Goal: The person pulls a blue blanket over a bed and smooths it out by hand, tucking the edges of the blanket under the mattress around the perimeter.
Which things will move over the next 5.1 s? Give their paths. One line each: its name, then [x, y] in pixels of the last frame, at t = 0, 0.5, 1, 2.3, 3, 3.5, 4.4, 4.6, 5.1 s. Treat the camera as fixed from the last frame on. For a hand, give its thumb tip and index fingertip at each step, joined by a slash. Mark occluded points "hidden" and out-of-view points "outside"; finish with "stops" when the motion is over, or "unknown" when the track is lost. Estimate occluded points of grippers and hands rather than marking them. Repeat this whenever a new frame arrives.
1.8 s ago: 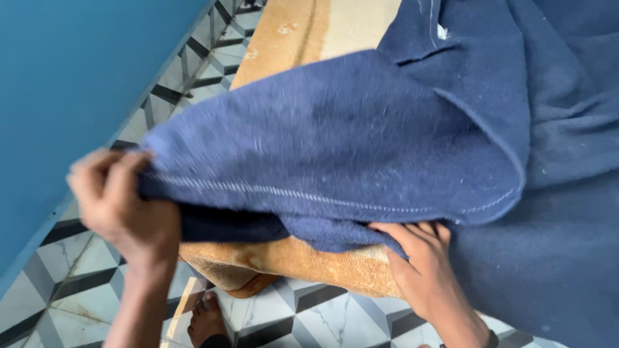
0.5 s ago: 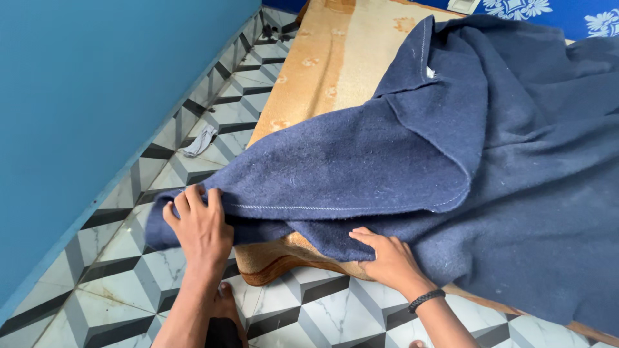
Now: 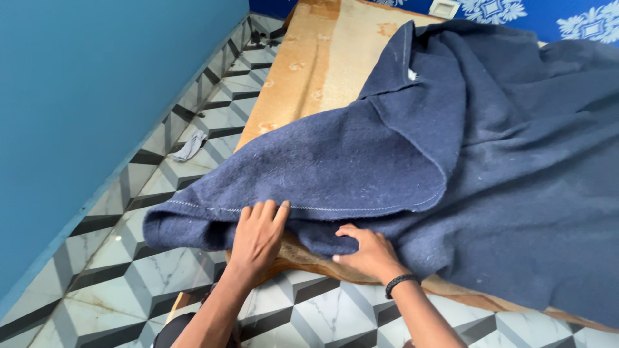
blue blanket: [445, 164] [452, 164] [455, 171] [478, 181] [480, 197] [479, 198] [475, 209] [473, 203] [441, 190]
left hand: [274, 225]/[285, 202] [286, 216]/[286, 213] [312, 234]/[331, 211] [314, 265]/[307, 249] [400, 294]/[416, 261] [459, 294]/[474, 258] [445, 274]/[462, 257] [424, 260]/[428, 242] [356, 181]/[361, 152]
right hand: [338, 259]/[339, 233] [335, 251]/[341, 233] [413, 243]/[412, 257] [473, 311]/[477, 307] [535, 296]/[520, 292] [533, 325]/[538, 321] [604, 340]/outside [567, 309]/outside [384, 191]/[408, 175]

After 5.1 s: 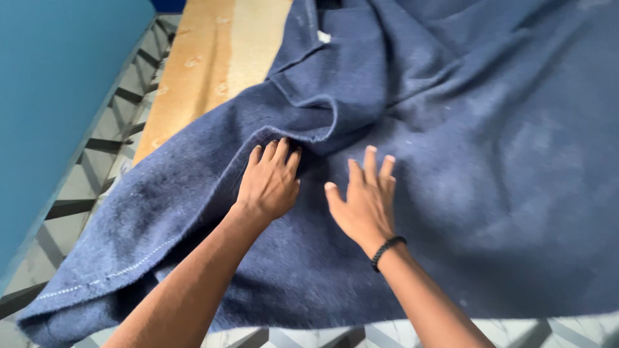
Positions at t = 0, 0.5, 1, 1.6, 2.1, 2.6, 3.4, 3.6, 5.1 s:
blue blanket: [397, 169] [364, 134] [382, 80] [401, 58] [403, 58] [384, 52] [375, 43] [373, 46] [376, 54]
left hand: [299, 182]/[296, 146] [274, 141]/[266, 139] [272, 139]/[274, 138] [257, 117]/[256, 129] [273, 117]/[259, 126] [312, 95]/[292, 109] [316, 74]/[292, 88] [317, 73]/[294, 88] [306, 78]/[306, 93]
right hand: [333, 186]/[358, 160] [281, 140]/[303, 131] [277, 135]/[318, 119] [269, 130]/[309, 123] [283, 116]/[318, 120] [323, 86]/[347, 98] [319, 68]/[338, 73] [322, 77]/[344, 78] [303, 70]/[337, 61]

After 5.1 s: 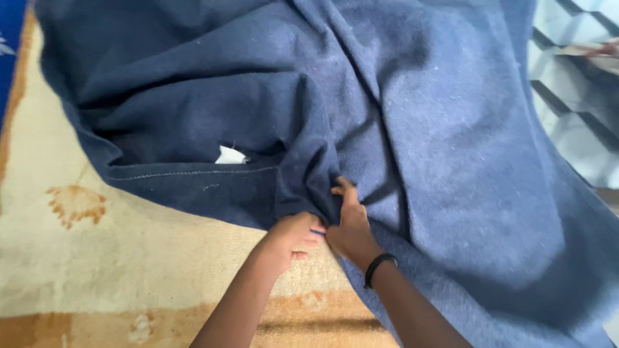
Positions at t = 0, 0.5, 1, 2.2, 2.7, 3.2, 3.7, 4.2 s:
blue blanket: [368, 135] [384, 130] [363, 109] [320, 61] [322, 73] [265, 65] [274, 57] [284, 71]
left hand: [318, 221]/[325, 230] [233, 150]/[255, 139] [141, 123]/[147, 121] [192, 173]/[212, 157] [155, 148]/[161, 152] outside [64, 108]/[72, 105] [146, 137]/[125, 124]
right hand: [325, 227]/[334, 177] [313, 218]/[307, 172] [283, 181]/[286, 158] [167, 194]/[166, 169] [190, 243]/[167, 239] [159, 222]/[156, 218] [148, 200]/[141, 189] [195, 130]/[195, 101]

